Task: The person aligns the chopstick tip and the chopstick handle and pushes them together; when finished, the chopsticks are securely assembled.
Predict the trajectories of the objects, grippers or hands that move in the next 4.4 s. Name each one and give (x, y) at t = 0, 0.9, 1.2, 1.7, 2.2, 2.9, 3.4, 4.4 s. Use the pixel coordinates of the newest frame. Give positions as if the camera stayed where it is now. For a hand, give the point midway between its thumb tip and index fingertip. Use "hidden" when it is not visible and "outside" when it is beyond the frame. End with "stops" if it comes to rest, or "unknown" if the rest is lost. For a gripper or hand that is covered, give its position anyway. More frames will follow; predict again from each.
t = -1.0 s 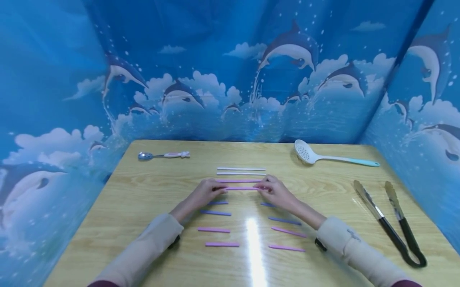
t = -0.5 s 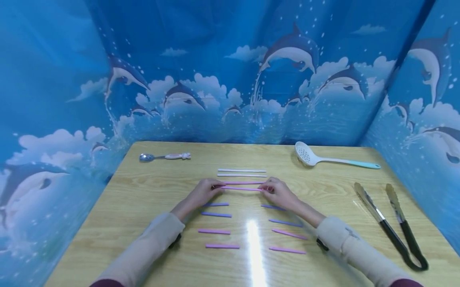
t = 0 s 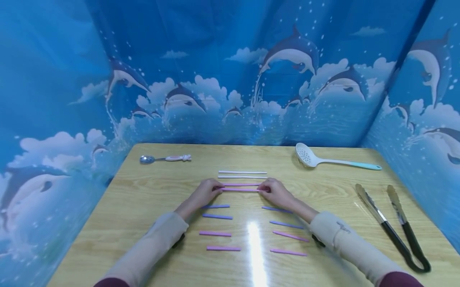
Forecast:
blue chopstick handle: (216, 206) (216, 206) (216, 206) (216, 206) (216, 206) (219, 206) (219, 207) (231, 206)
blue chopstick tip: (275, 210) (275, 210) (275, 210) (275, 210) (275, 210) (273, 209) (273, 209) (255, 207)
left hand: (223, 190) (222, 190) (222, 190) (220, 189) (218, 198) (216, 207) (216, 207) (227, 206)
right hand: (258, 192) (259, 191) (261, 188) (272, 186) (274, 204) (274, 211) (274, 210) (256, 209)

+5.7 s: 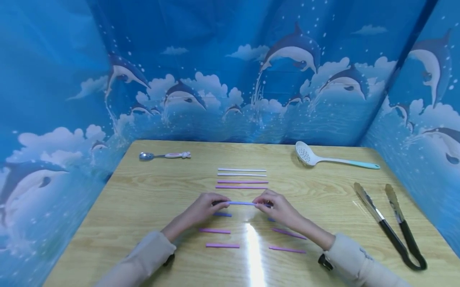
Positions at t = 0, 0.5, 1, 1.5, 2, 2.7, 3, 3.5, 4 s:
left hand: (229, 204) (230, 204) (230, 203) (228, 201) (224, 195) (223, 196) (223, 196) (221, 196) (217, 200)
right hand: (254, 206) (254, 205) (254, 203) (258, 203) (260, 198) (258, 199) (257, 198) (260, 197) (270, 204)

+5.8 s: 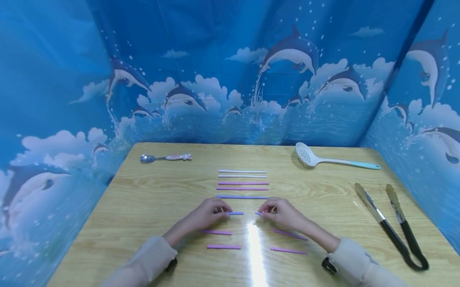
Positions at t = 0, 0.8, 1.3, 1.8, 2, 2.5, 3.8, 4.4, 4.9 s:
blue chopstick handle: (231, 214) (233, 210) (235, 208) (235, 209) (235, 209) (236, 208) (236, 207) (234, 207) (231, 204)
blue chopstick tip: (262, 214) (253, 211) (256, 209) (255, 209) (255, 209) (254, 208) (252, 207) (256, 206) (256, 204)
left hand: (230, 215) (234, 212) (234, 211) (234, 210) (234, 210) (235, 209) (234, 208) (234, 208) (226, 205)
right hand: (260, 215) (252, 212) (253, 212) (253, 211) (253, 211) (252, 211) (251, 209) (258, 208) (263, 206)

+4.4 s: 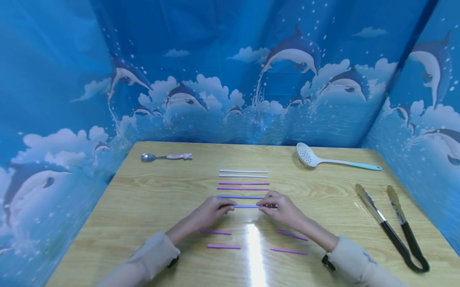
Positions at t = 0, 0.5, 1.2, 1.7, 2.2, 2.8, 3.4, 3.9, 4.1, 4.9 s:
pink chopstick handle: (216, 232) (216, 232) (216, 232) (216, 232) (216, 232) (216, 232) (219, 232) (218, 232) (220, 229) (234, 220)
pink chopstick tip: (291, 235) (291, 235) (291, 235) (291, 235) (291, 235) (291, 235) (282, 233) (282, 233) (281, 232) (259, 222)
left hand: (235, 207) (227, 204) (222, 204) (222, 203) (220, 204) (220, 218) (217, 232) (217, 232) (219, 229) (231, 222)
right hand: (259, 208) (264, 206) (262, 204) (261, 204) (263, 202) (271, 213) (279, 234) (280, 236) (279, 234) (255, 224)

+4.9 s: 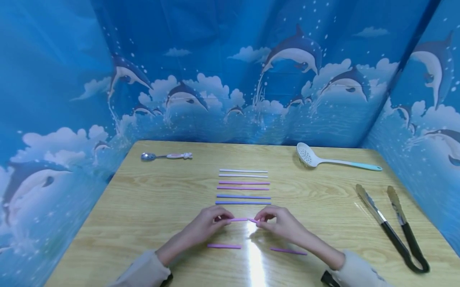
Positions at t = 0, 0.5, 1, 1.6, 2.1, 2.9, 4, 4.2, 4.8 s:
pink chopstick handle: (234, 220) (234, 217) (234, 216) (234, 212) (233, 213) stops
pink chopstick tip: (259, 222) (258, 218) (256, 216) (254, 212) stops
left hand: (231, 221) (230, 219) (232, 217) (231, 214) (232, 214) (222, 210) (224, 211) (223, 211) (220, 216)
right hand: (255, 224) (254, 219) (253, 219) (252, 215) (256, 216) (264, 213) (263, 213) (263, 213) (270, 219)

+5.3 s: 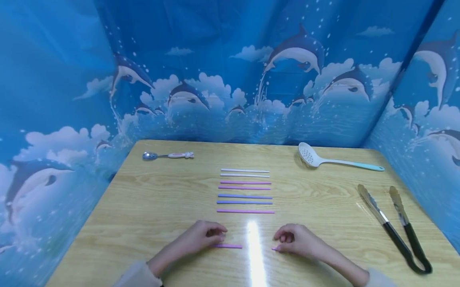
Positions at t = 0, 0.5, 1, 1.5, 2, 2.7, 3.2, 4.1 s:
pink chopstick handle: (227, 246) (227, 247) (229, 238) (235, 229) (235, 227) (237, 223) stops
pink chopstick tip: (277, 250) (279, 251) (275, 245) (260, 233) (260, 227) (261, 224) stops
left hand: (225, 237) (225, 246) (226, 238) (232, 230) (232, 229) (233, 225) stops
right hand: (274, 246) (278, 251) (272, 247) (260, 234) (256, 230) (253, 227) (253, 226) (259, 226)

